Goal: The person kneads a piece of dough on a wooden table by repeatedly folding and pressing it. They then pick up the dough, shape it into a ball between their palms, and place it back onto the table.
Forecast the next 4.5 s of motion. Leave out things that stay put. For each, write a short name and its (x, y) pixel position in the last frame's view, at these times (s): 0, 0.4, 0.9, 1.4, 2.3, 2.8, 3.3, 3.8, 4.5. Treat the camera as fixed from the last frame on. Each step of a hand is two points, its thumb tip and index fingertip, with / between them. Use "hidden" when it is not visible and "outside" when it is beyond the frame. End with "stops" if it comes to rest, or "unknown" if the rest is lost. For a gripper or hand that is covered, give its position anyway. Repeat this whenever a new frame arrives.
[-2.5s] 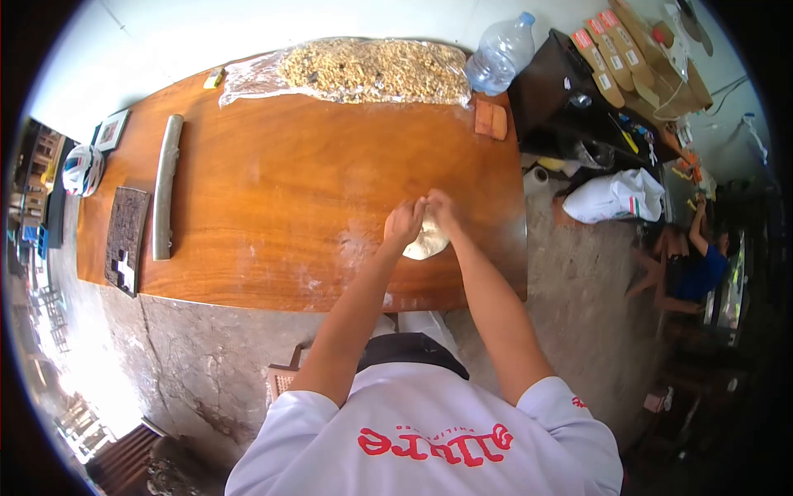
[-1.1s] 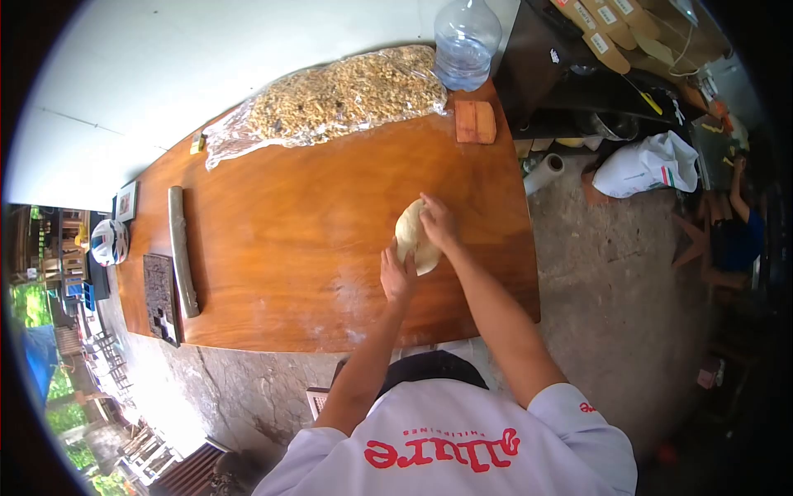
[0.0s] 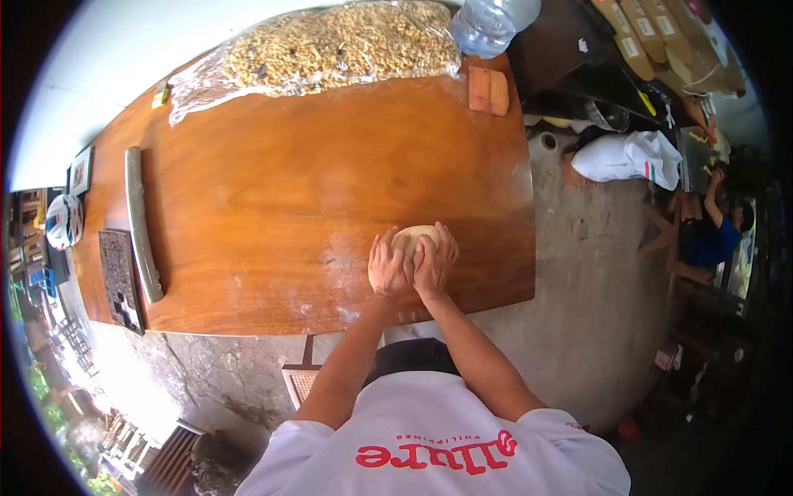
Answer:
pale ball of dough: (415, 248) (409, 195) (413, 220) (419, 255) (401, 179) (415, 216) (396, 245) (405, 247) (408, 236)
left hand: (408, 250)/(404, 232) (383, 167)/(378, 159) (381, 227)/(386, 239) (417, 223)/(412, 222) (375, 136)/(370, 135) (399, 208)/(386, 221) (361, 237)/(358, 241) (404, 236)/(398, 257) (417, 238)/(406, 252)
right hand: (417, 242)/(420, 230) (402, 152)/(404, 144) (416, 177)/(415, 170) (431, 250)/(429, 238) (398, 129)/(403, 127) (433, 185)/(430, 171) (384, 280)/(386, 261) (405, 246)/(406, 258) (411, 260)/(418, 264)

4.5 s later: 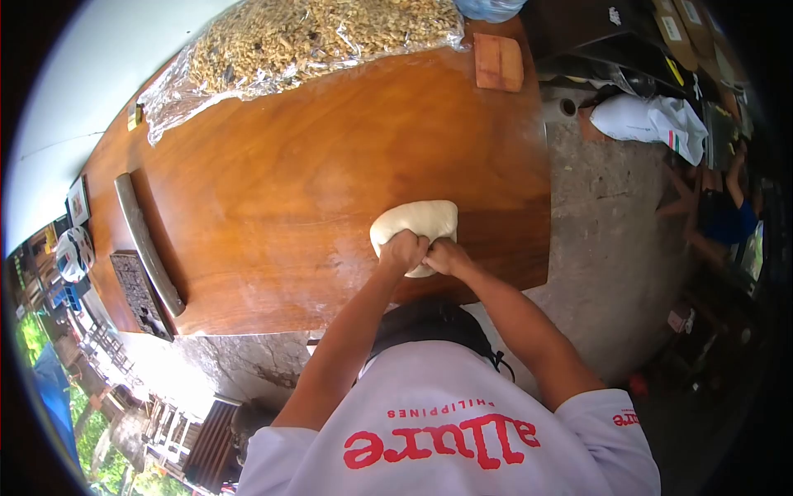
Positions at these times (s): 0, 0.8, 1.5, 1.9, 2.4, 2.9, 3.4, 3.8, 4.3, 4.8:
pale ball of dough: (415, 232) (413, 250) (419, 249) (417, 241) (418, 242) (420, 246) (417, 246) (418, 246) (414, 256) (421, 229)
left hand: (423, 237)/(414, 249) (423, 260)/(414, 263) (427, 247)/(419, 280) (428, 233)/(414, 268) (424, 239)/(417, 266) (421, 223)/(409, 264) (420, 221)/(404, 253) (417, 220)/(403, 241) (395, 246)/(399, 283) (407, 227)/(413, 253)
right hand: (419, 257)/(427, 257) (414, 225)/(424, 238) (416, 264)/(421, 266) (421, 256)/(428, 257) (426, 254)/(429, 263) (421, 246)/(425, 251) (416, 252)/(427, 259) (419, 248)/(426, 255) (420, 263)/(424, 280) (417, 225)/(416, 241)

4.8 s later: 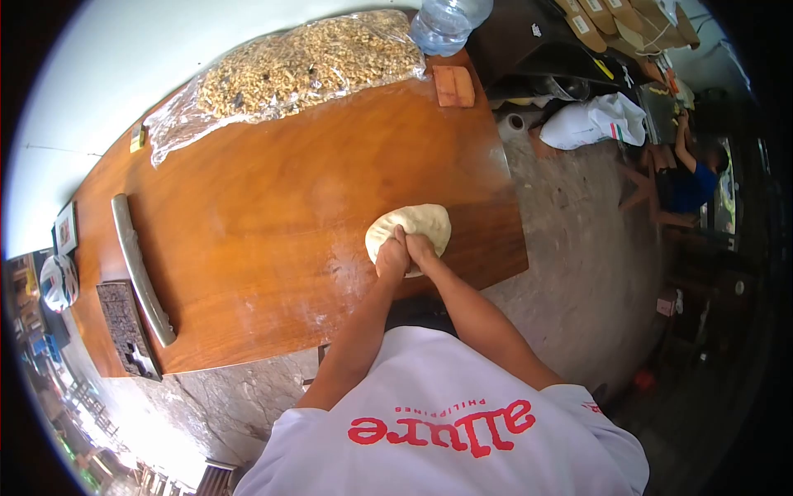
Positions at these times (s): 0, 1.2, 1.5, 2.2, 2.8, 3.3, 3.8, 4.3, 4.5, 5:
pale ball of dough: (409, 231) (400, 248) (399, 242) (388, 256) (381, 240) (506, 326) (476, 410) (431, 426) (421, 404) (426, 374)
left hand: (397, 225)/(405, 253) (376, 272)/(386, 270) (373, 269)/(386, 269) (357, 267)/(391, 263) (365, 297)/(366, 221) (458, 372)/(420, 291) (397, 427)/(451, 374) (341, 420)/(413, 413) (330, 397)/(399, 370) (360, 355)/(417, 327)
right hand: (404, 229)/(404, 245) (396, 282)/(407, 241) (391, 254)/(397, 220) (392, 272)/(396, 258) (463, 242)/(467, 186) (560, 316)/(535, 262) (579, 368)/(520, 360) (535, 421)/(537, 383) (486, 382)/(469, 352) (479, 335)/(437, 327)

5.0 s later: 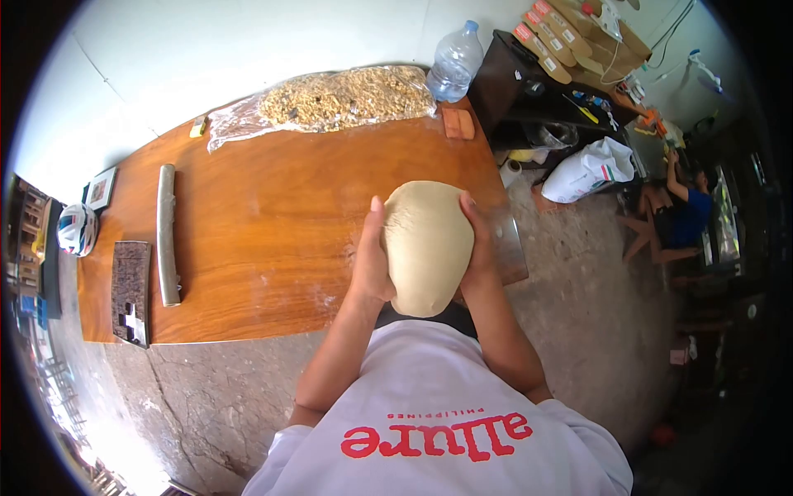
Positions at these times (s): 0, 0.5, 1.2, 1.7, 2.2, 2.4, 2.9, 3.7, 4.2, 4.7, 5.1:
pale ball of dough: (428, 246) (449, 241) (447, 224) (454, 210) (480, 167) (493, 158) (503, 153) (476, 174) (492, 161) (473, 170) (421, 164)
left hand: (375, 196)/(420, 198) (401, 191)/(441, 193) (392, 181)/(417, 186) (425, 185)/(446, 197) (433, 145)/(448, 140) (457, 137)/(453, 141) (450, 127)/(469, 124) (400, 148)/(437, 129) (445, 145)/(443, 151) (460, 177)/(422, 144) (393, 152)/(393, 139)
right hand: (467, 192)/(435, 194) (484, 194)/(451, 189) (492, 186)/(461, 176) (499, 186)/(468, 178) (546, 163)/(504, 155) (515, 153)/(514, 139) (542, 136)/(510, 132) (533, 166)/(498, 141) (557, 156)/(517, 126) (520, 153)/(490, 149) (520, 126)/(498, 100)

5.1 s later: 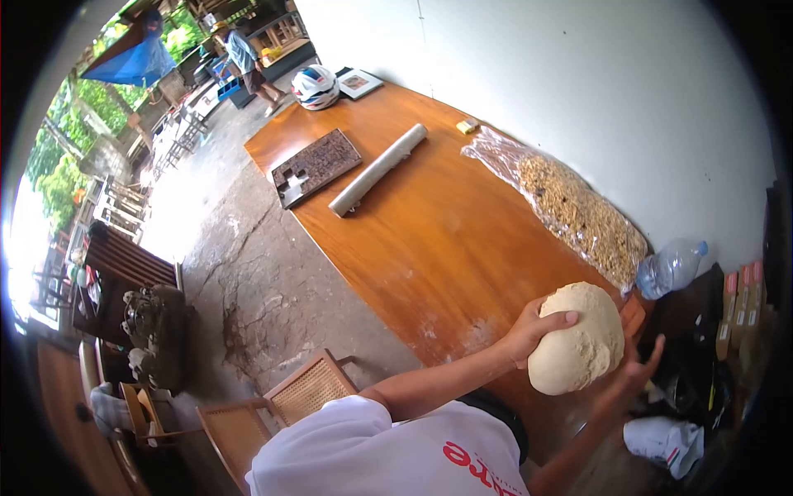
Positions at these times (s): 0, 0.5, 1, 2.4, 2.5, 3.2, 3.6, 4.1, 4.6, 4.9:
pale ball of dough: (577, 337) (584, 343) (568, 316) (576, 361) (573, 358) (572, 352) (578, 369) (579, 383) stops
left hand: (572, 315)/(581, 302) (579, 357)/(593, 315) (544, 288)/(577, 277) (529, 325)/(547, 337) (543, 328)/(562, 336) (580, 317)/(579, 318) (600, 324)/(599, 340) (591, 334)/(600, 349) (582, 354)/(568, 333) (568, 350)/(549, 314)
right hand: (649, 374)/(659, 340) (619, 367)/(625, 324) (584, 347)/(637, 320) (612, 368)/(599, 351) (607, 366)/(595, 353) (622, 371)/(627, 353) (583, 373)/(597, 345) (604, 389)/(599, 363) (599, 388)/(621, 377) (596, 388)/(619, 376)

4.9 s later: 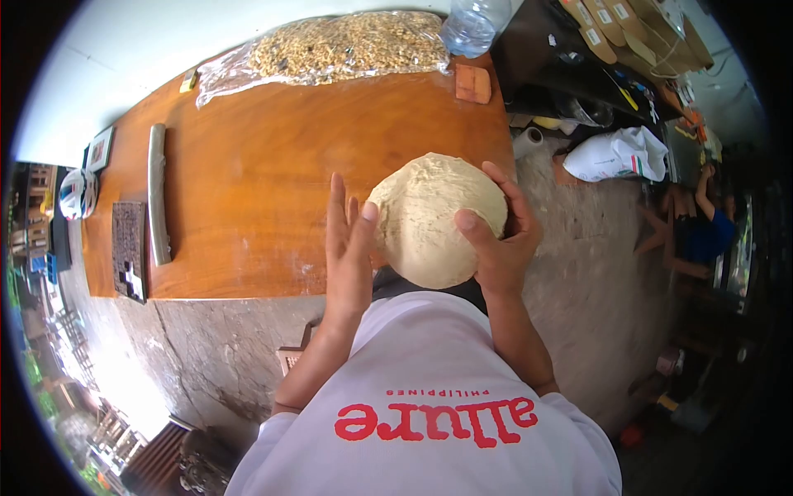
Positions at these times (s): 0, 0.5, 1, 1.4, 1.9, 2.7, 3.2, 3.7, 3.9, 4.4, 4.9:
pale ball of dough: (436, 219) (416, 210) (408, 187) (407, 186) (406, 195) (420, 224) (418, 221) (486, 204) (472, 192) (381, 218) (313, 325)
left hand: (370, 206)/(332, 178) (385, 186)/(411, 176) (371, 163)/(414, 137) (360, 163)/(408, 127) (354, 172)/(397, 139) (355, 190)/(395, 168) (378, 191)/(414, 174) (467, 171)/(472, 173) (443, 170)/(420, 143) (344, 189)/(370, 175) (307, 294)/(322, 260)
right hand: (456, 212)/(482, 168) (422, 206)/(454, 159) (406, 244)/(474, 143) (414, 243)/(471, 133) (443, 229)/(458, 142) (545, 191)/(559, 173) (483, 211)/(453, 178) (521, 197)/(480, 174) (510, 176)/(479, 161) (448, 174)/(410, 155) (314, 324)/(308, 282)

